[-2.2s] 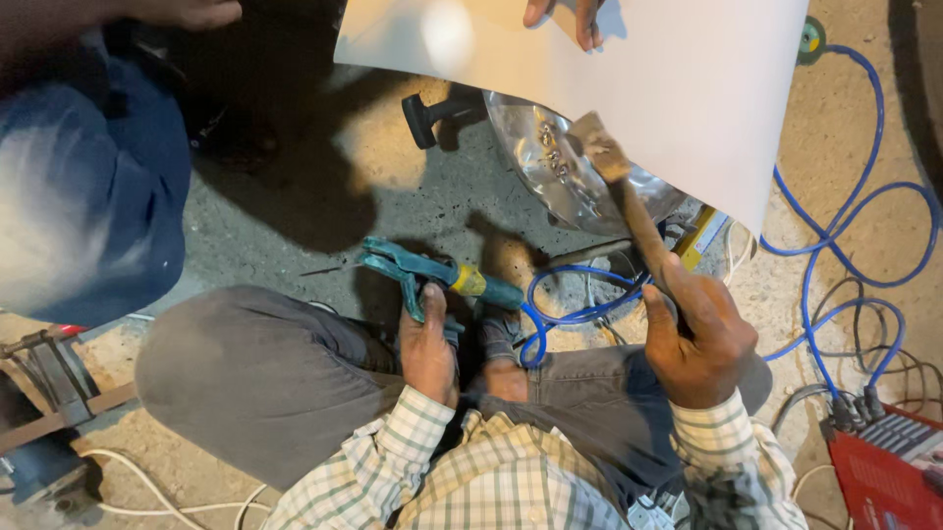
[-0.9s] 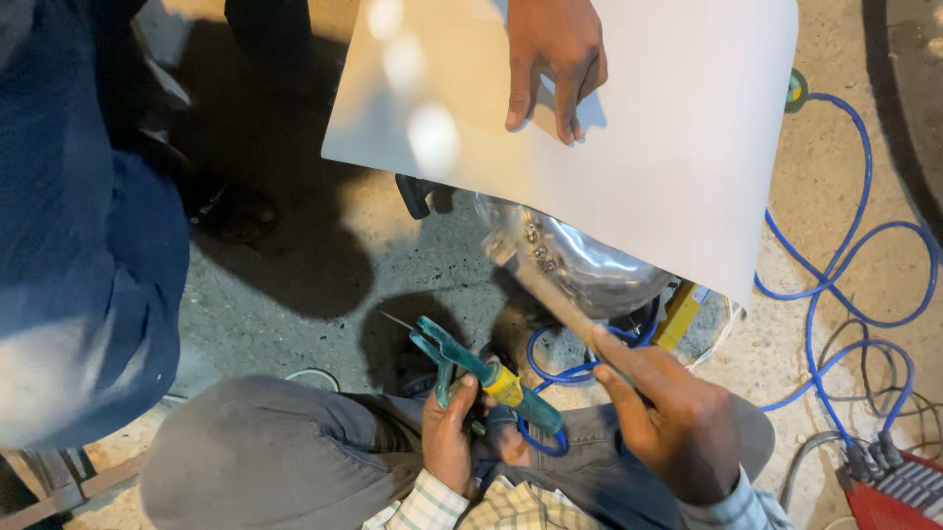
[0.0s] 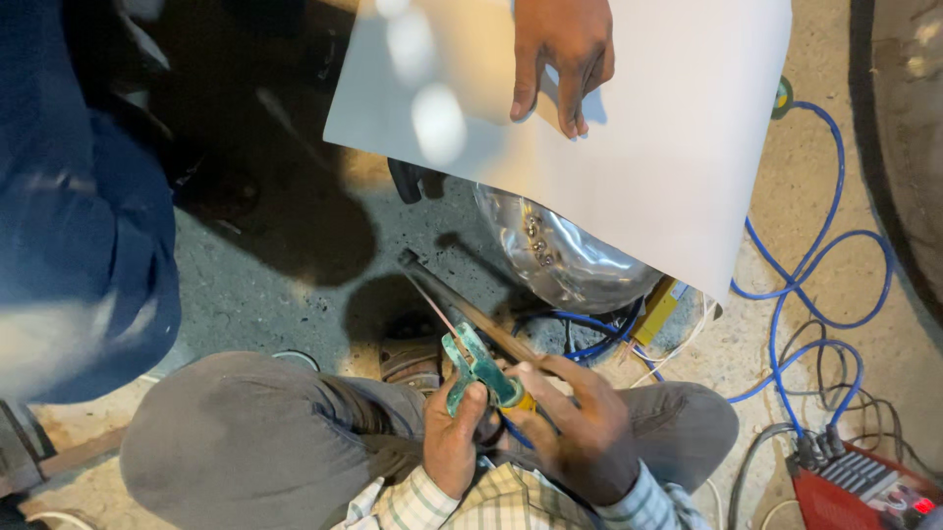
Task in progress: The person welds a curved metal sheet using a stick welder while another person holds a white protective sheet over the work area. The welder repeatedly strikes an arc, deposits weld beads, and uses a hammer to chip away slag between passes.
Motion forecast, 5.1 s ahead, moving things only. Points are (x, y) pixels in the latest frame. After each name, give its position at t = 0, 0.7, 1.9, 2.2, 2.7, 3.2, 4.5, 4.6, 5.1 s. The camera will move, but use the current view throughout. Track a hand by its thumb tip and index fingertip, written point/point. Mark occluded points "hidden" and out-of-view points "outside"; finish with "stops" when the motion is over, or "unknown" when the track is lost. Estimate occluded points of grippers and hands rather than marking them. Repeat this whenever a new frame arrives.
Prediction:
green electrode holder with welding rod: (480, 368) (793, 377) (800, 365) (836, 394) (811, 451) (805, 473) (642, 461) (650, 456) (705, 465)
wooden-handled hammer: (469, 312) (424, 320) stops
left hand: (477, 381)/(504, 376) (742, 462)/(731, 391) (741, 471)/(731, 381) (729, 488)/(738, 401) (716, 513)/(725, 468) (707, 528)/(715, 481) outside outside (180, 6)/(162, 5)
right hand: (523, 421)/(532, 377) (714, 435)/(829, 423) (705, 456)/(836, 434) (699, 461)/(859, 434) (697, 488)/(859, 454) (709, 488)/(795, 460) (659, 476)/(672, 457) (670, 477)/(687, 457) (704, 480)/(742, 460)

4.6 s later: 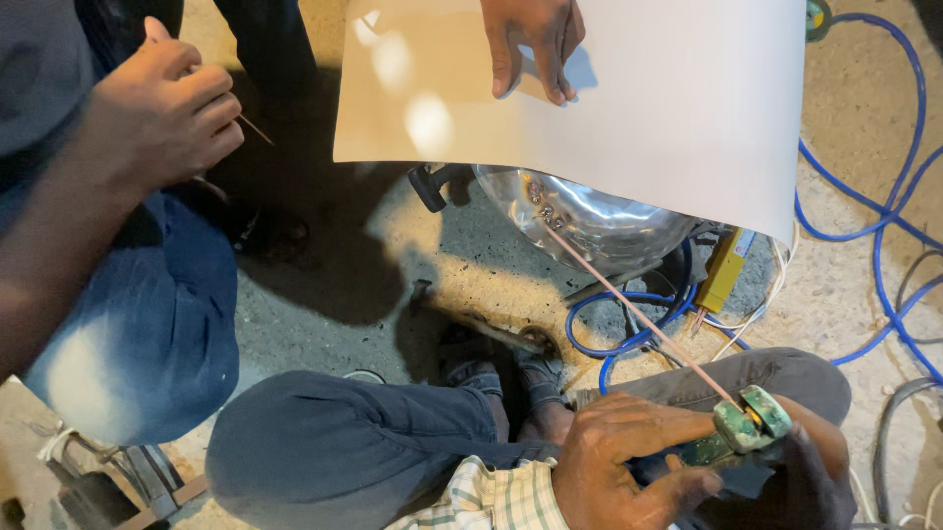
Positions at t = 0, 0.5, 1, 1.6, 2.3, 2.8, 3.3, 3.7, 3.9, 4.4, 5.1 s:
green electrode holder with welding rod: (744, 430) (810, 429) (791, 432) (824, 433) (819, 404) (808, 401) (795, 396) (820, 401) (833, 407) (721, 416) (531, 370)
left hand: (196, 49)/(152, 43) (229, 99)/(216, 103) (252, 101)/(240, 104) (741, 483)/(747, 428) (740, 452)/(739, 415) (729, 446)/(728, 410) (720, 444)/(721, 400) (746, 427)/(760, 387) (722, 454)/(723, 418) (652, 427)/(685, 422) (545, 375)/(542, 369)
right hand: (781, 456)/(797, 430) (823, 453)/(866, 424) (789, 457)/(854, 430) (794, 461)/(899, 436) (757, 450)/(874, 414) (740, 448)/(867, 411) (728, 447)/(847, 408) (776, 451)/(868, 395) (785, 456)/(851, 395) (670, 456)/(763, 401) (556, 440)/(561, 368)

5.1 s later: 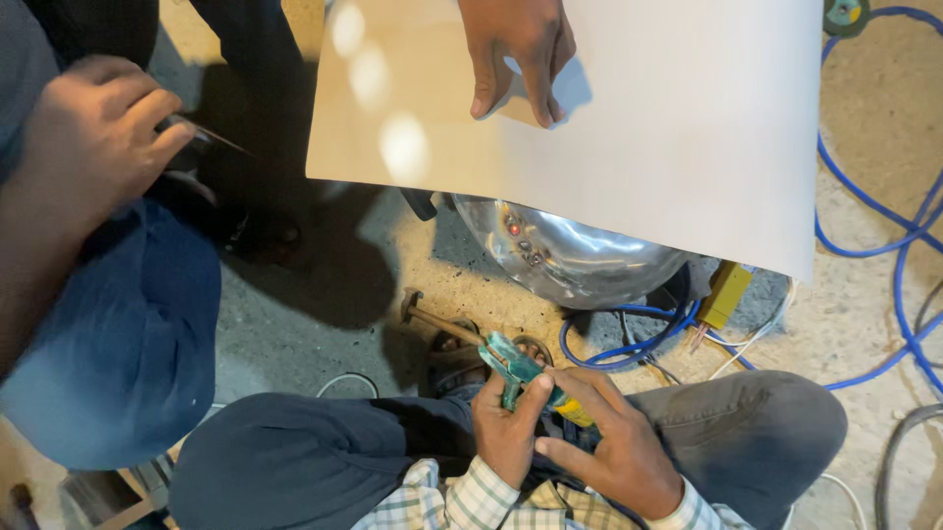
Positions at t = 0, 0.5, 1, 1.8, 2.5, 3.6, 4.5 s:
green electrode holder with welding rod: (528, 374) (482, 379) (497, 386) (517, 366) (526, 370) (524, 370) (516, 377)
wooden-handled hammer: (457, 330) (471, 341) (479, 315) (651, 283) (622, 271) (627, 241) (619, 245)
left hand: (542, 379)/(539, 372) (479, 385)/(469, 360) (496, 374)/(492, 363) (516, 349)/(513, 342) (525, 356)/(521, 342) (523, 358)/(522, 346) (511, 360)/(511, 349)
right hand: (548, 446)/(557, 374) (503, 347)/(495, 330) (486, 332)/(486, 315) (647, 321)/(676, 277) (642, 305)/(657, 265) (651, 292)/(666, 245) (646, 304)/(657, 252)

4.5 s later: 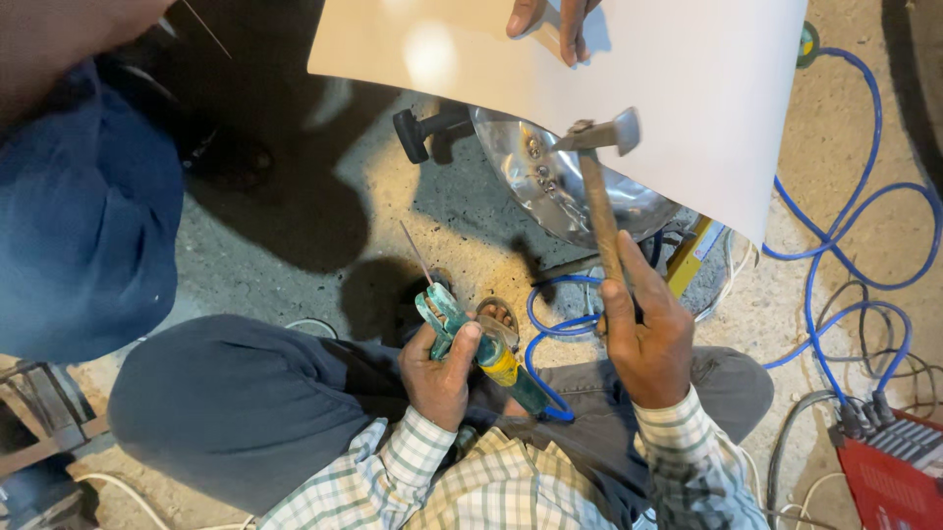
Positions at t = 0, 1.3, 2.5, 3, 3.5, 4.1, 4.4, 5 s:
green electrode holder with welding rod: (474, 344) (485, 383) (489, 363) (480, 354) (522, 365) (780, 377) (765, 365) (775, 369)
wooden-handled hammer: (601, 213) (651, 321) (612, 239) (582, 270) (462, 254) stops
left hand: (472, 327)/(471, 318) (451, 389)/(476, 367) (461, 358)/(488, 342) (447, 352)/(474, 335) (522, 382)/(528, 355) (716, 431)/(725, 388) (702, 426)/(706, 377) (714, 425)/(685, 373)
right hand: (610, 279)/(626, 232) (638, 387)/(657, 348) (640, 324)/(651, 284) (595, 324)/(600, 289) (515, 402)/(543, 341) (701, 420)/(797, 387) (695, 418)/(807, 391) (710, 413)/(832, 405)

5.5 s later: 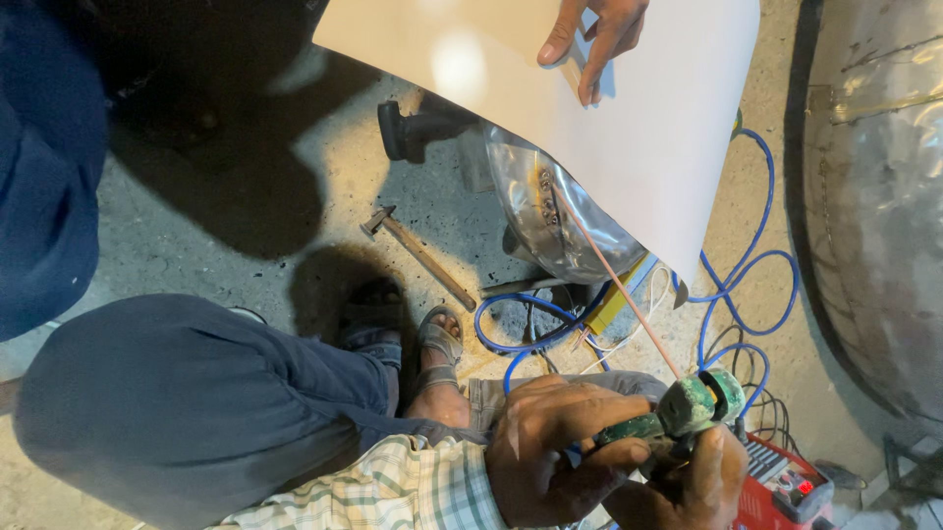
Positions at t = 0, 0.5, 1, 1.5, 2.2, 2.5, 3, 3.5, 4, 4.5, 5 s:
green electrode holder with welding rod: (682, 409) (681, 411) (680, 412) (701, 415) (678, 401) (681, 403) (679, 402) (680, 407) (604, 414) (419, 353) (420, 366)
wooden-handled hammer: (420, 256) (420, 256) (420, 256) (420, 256) (420, 256) (420, 256) (420, 256) (420, 256) (420, 256) (408, 262) (392, 260)
left hand: (637, 472)/(639, 433) (639, 459)/(629, 416) (640, 459)/(631, 415) (659, 456)/(661, 408) (624, 454)/(632, 402) (627, 452)/(627, 404) (626, 451)/(626, 404) (624, 457)/(631, 404) (574, 441)/(580, 396) (408, 341)/(410, 336) (411, 355)/(410, 340)
right hand: (628, 451)/(722, 437) (618, 448)/(712, 438) (620, 446)/(710, 434) (628, 456)/(717, 438) (617, 442)/(694, 428) (599, 437)/(710, 442) (646, 441)/(694, 407) (638, 445)/(697, 416) (621, 427)/(594, 403) (439, 314)/(439, 288) (414, 330)/(416, 308)

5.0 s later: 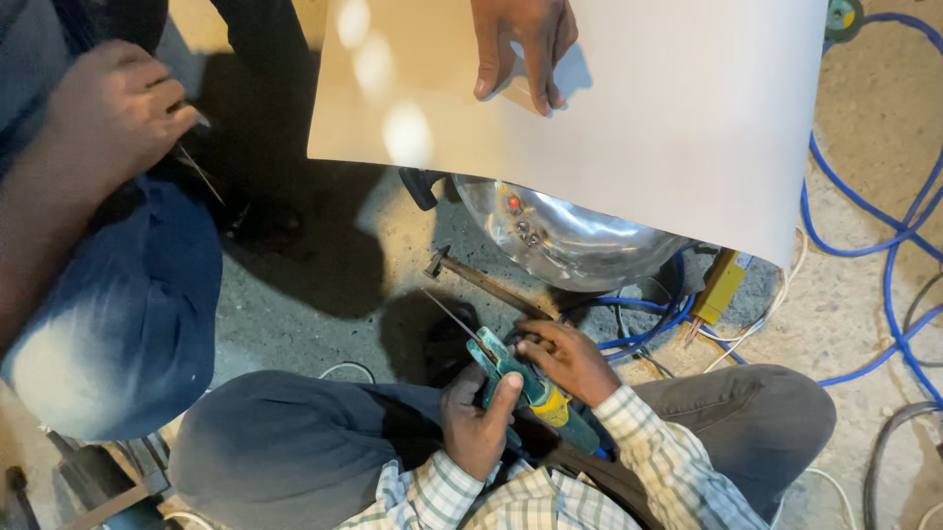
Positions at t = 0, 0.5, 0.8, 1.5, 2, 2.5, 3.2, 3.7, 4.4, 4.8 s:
green electrode holder with welding rod: (528, 386) (521, 394) (515, 387) (738, 476) (700, 423) (717, 425) (713, 438) (583, 445) (659, 463) (663, 450)
wooden-handled hammer: (489, 287) (485, 291) (525, 319) (550, 334) stops
left hand: (514, 377)/(514, 362) (511, 381)/(507, 369) (507, 375)/(503, 352) (734, 514)/(726, 455) (703, 463)/(695, 402) (710, 469)/(705, 406) (708, 485)/(701, 424) (578, 474)/(573, 429) (655, 517)/(651, 448) (652, 504)/(648, 440)
right hand: (525, 349)/(523, 327) (511, 316)/(506, 294) (548, 348)/(556, 326) (691, 470)/(717, 430) (694, 437)/(715, 401) (759, 433)/(716, 400) (690, 448)/(718, 416) (552, 481)/(613, 437) (680, 469)/(695, 443) (615, 460)/(708, 450)

